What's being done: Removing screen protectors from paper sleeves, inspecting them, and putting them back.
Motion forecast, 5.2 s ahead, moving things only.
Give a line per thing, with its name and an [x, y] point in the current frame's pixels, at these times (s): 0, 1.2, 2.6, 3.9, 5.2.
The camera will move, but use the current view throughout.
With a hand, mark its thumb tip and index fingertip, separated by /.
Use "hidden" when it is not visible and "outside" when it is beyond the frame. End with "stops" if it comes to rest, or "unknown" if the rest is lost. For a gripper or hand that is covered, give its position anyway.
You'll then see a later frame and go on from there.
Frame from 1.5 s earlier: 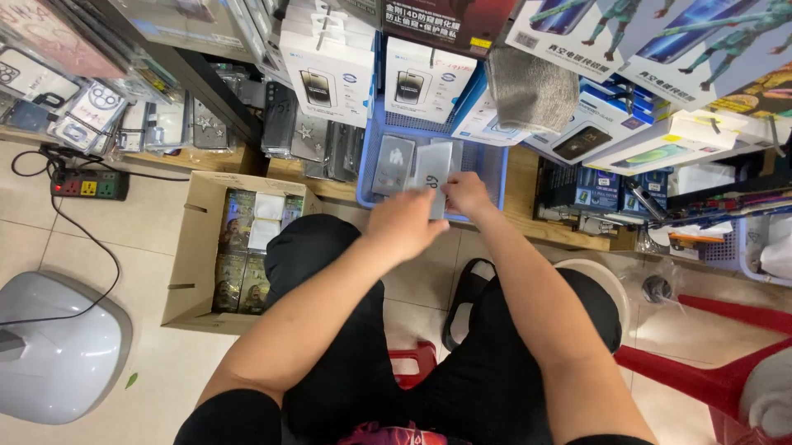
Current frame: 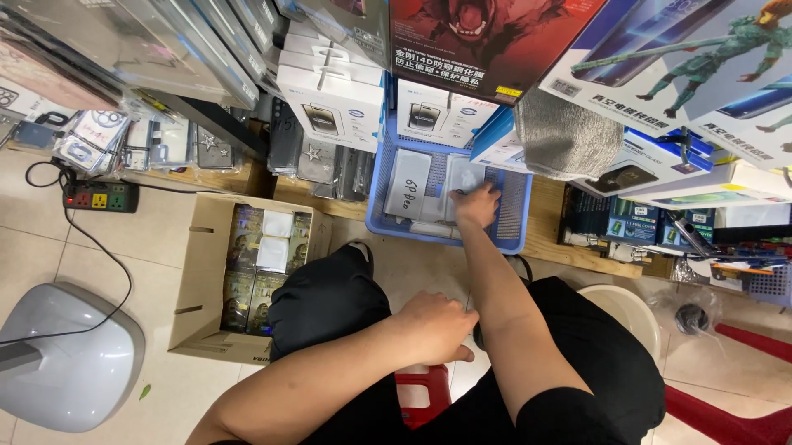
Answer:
white paper sleeve marked 6P: [465, 183] [508, 247] outside outside outside
left hand: [472, 359]/[459, 329] outside/[463, 399] outside outside outside
right hand: [449, 193]/[486, 186] [519, 250]/[523, 245] outside outside/[484, 431] outside

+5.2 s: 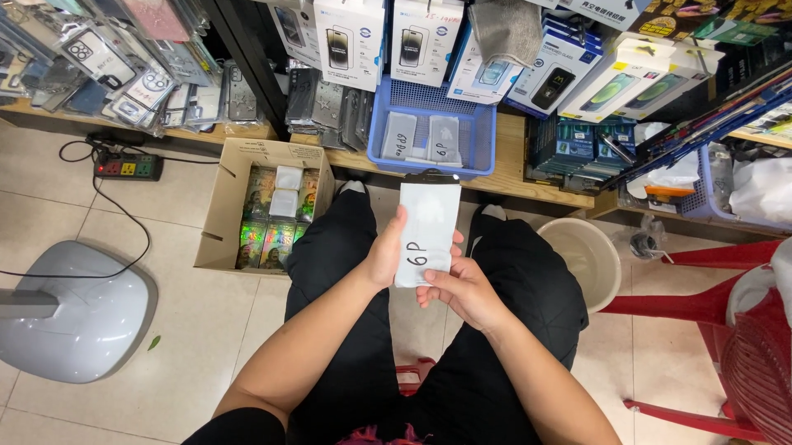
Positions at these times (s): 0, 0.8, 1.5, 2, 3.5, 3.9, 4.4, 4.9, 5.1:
white paper sleeve marked 6P: [426, 234] [420, 242] [415, 243] [444, 275] [478, 187] [466, 219] [444, 219] [435, 222] [425, 209]
black glass screen protector: [431, 178] [427, 183] [422, 183] [462, 217] [531, 110] [480, 157] [450, 165] [441, 165] [432, 153]
left hand: [409, 204]/[457, 224] [393, 212]/[458, 242] [399, 208]/[447, 230] [433, 227]/[474, 248] [473, 146]/[518, 179] [465, 129]/[510, 150] [429, 119]/[482, 148] [422, 128]/[459, 136] [411, 119]/[454, 122]
right hand: [424, 274]/[418, 278] [426, 277]/[415, 281] [464, 239]/[452, 248] [499, 224]/[452, 188] [587, 64]/[550, 49] [528, 96]/[490, 91] [492, 127]/[478, 93] [465, 176]/[444, 135] [451, 207]/[429, 164]

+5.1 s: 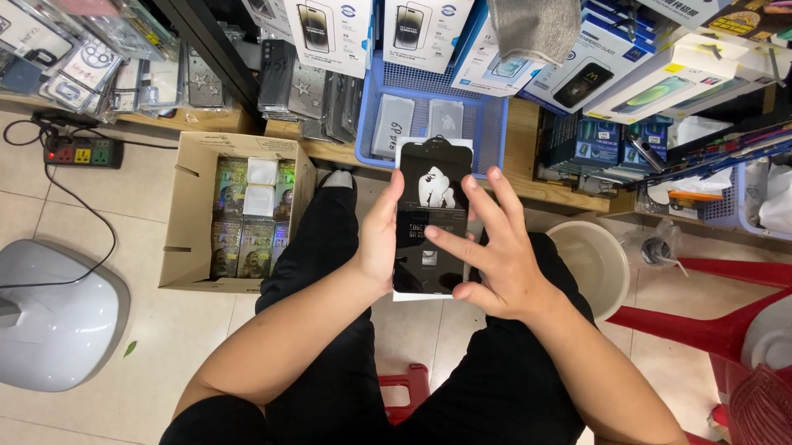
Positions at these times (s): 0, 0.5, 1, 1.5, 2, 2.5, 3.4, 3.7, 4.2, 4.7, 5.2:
white paper sleeve marked 6P: [421, 295] [418, 295] [428, 246] [413, 301] [420, 217] [431, 254] [431, 245] [442, 257] [441, 251] [434, 250] [424, 298]
black glass screen protector: [432, 218] [425, 215] [451, 247] [432, 225] [420, 214] [451, 253] [445, 247] [454, 263] [453, 257] [450, 240] [432, 218]
left hand: [405, 172]/[463, 175] [394, 158]/[464, 176] [437, 199]/[487, 217] [403, 164]/[465, 182] [384, 167]/[451, 184] [427, 197]/[489, 232] [420, 192]/[477, 193] [440, 213]/[484, 213] [438, 211]/[491, 245] [423, 192]/[482, 213] [400, 168]/[461, 177]
right hand: [454, 303]/[427, 233] [459, 344]/[414, 272] [485, 245]/[483, 165] [435, 325]/[405, 248] [424, 358]/[384, 294] [489, 259]/[456, 195] [453, 309]/[418, 235] [477, 282]/[450, 204] [486, 249]/[482, 170] [494, 240]/[498, 159] [479, 269]/[466, 181]

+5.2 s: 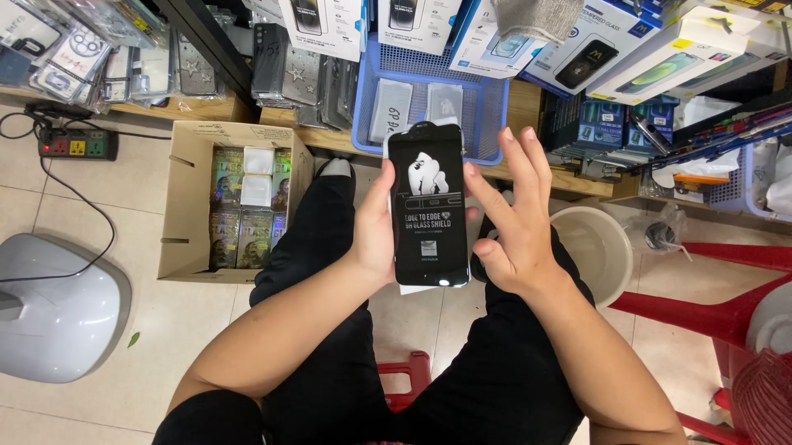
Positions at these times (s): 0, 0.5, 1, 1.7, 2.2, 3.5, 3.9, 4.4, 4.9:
white paper sleeve marked 6P: [421, 287] [420, 267] [418, 245] [409, 264] [409, 259] [429, 223] [452, 222] [462, 227] [435, 212]
black glass screen protector: [428, 205] [408, 187] [394, 176] [399, 185] [392, 184] [453, 237] [467, 249] [473, 249] [483, 221]
left hand: [394, 153]/[458, 162] [364, 144]/[444, 148] [348, 136]/[410, 127] [339, 136]/[425, 133] [334, 142]/[408, 134] [455, 240]/[455, 150] [492, 287]/[484, 175] [495, 290]/[495, 191] [456, 195]/[459, 147]
right hand: [477, 256]/[463, 166] [463, 299]/[444, 211] [457, 331]/[433, 252] [441, 329]/[422, 263] [460, 320]/[448, 246] [470, 331]/[443, 263] [503, 320]/[476, 244] [526, 299]/[500, 211] [514, 202]/[482, 156]

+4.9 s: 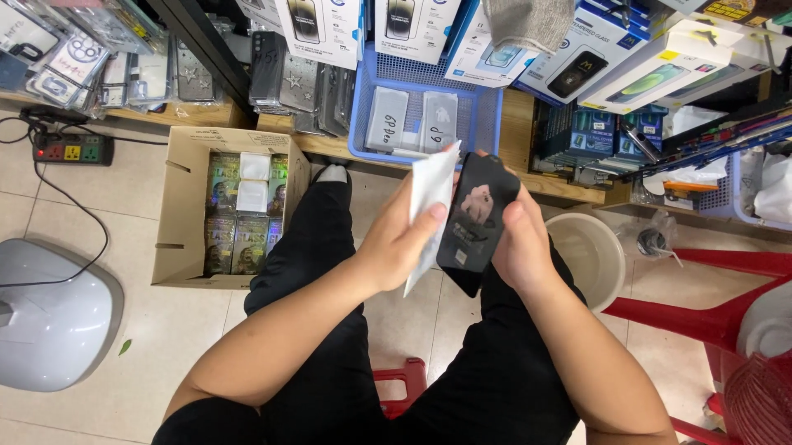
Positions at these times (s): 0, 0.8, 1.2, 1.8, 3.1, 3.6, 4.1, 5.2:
white paper sleeve marked 6P: [429, 213] [429, 206] [433, 204] [424, 203] [429, 212] [437, 203] [434, 228] [439, 217]
black glass screen protector: [476, 222] [519, 211] [512, 208] [508, 210] [511, 209] [522, 212] [518, 209] [520, 185]
left hand: [450, 196]/[452, 149] [433, 175]/[444, 198] [447, 180]/[440, 190] [424, 176]/[424, 198] [442, 185]/[433, 189] [442, 202]/[442, 202] [443, 202]/[449, 203] [443, 207]/[453, 207]
right hand: [506, 203]/[475, 158] [594, 181]/[522, 198] [586, 177]/[499, 191] [577, 178]/[477, 192] [581, 159]/[480, 175] [610, 193]/[481, 171] [599, 187]/[493, 156] [602, 163]/[590, 148]

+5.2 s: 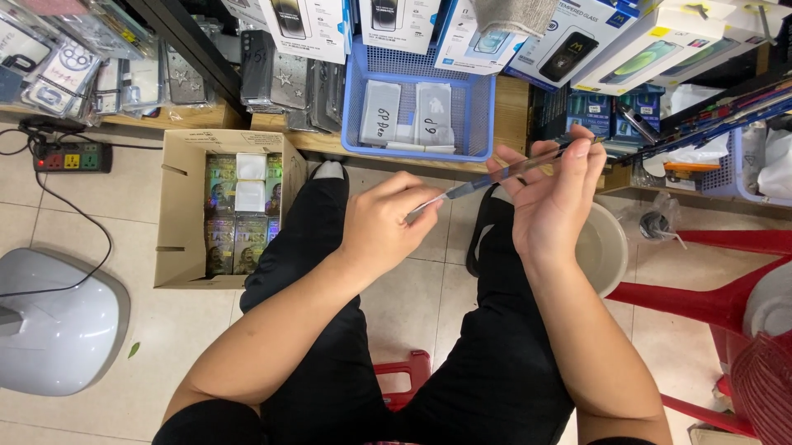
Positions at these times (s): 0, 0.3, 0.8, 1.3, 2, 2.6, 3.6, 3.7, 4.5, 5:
white paper sleeve marked 6P: [427, 208] [429, 211] [414, 231] [420, 236] [430, 231] [397, 217] [438, 226] [437, 229] [392, 207] [361, 159]
black glass screen protector: [507, 172] [497, 177] [443, 175] [443, 187] hidden hidden hidden hidden hidden hidden
left hand: [431, 198]/[441, 197] [438, 202]/[446, 199] [421, 191]/[422, 199] [425, 191]/[424, 197] [446, 206]/[440, 206] [358, 125]/[383, 144] [436, 193]/[424, 210] [439, 197]/[423, 214] [366, 149]/[379, 170] [318, 96]/[340, 123]
right hand: [587, 146]/[576, 131] [545, 151]/[565, 133] [451, 196]/[456, 157] [439, 212]/[447, 176] [451, 201]/[453, 182] [389, 270]/[392, 281] [459, 178]/[449, 202] [473, 172]/[462, 196] [404, 227]/[396, 234] [368, 349]/[377, 338]

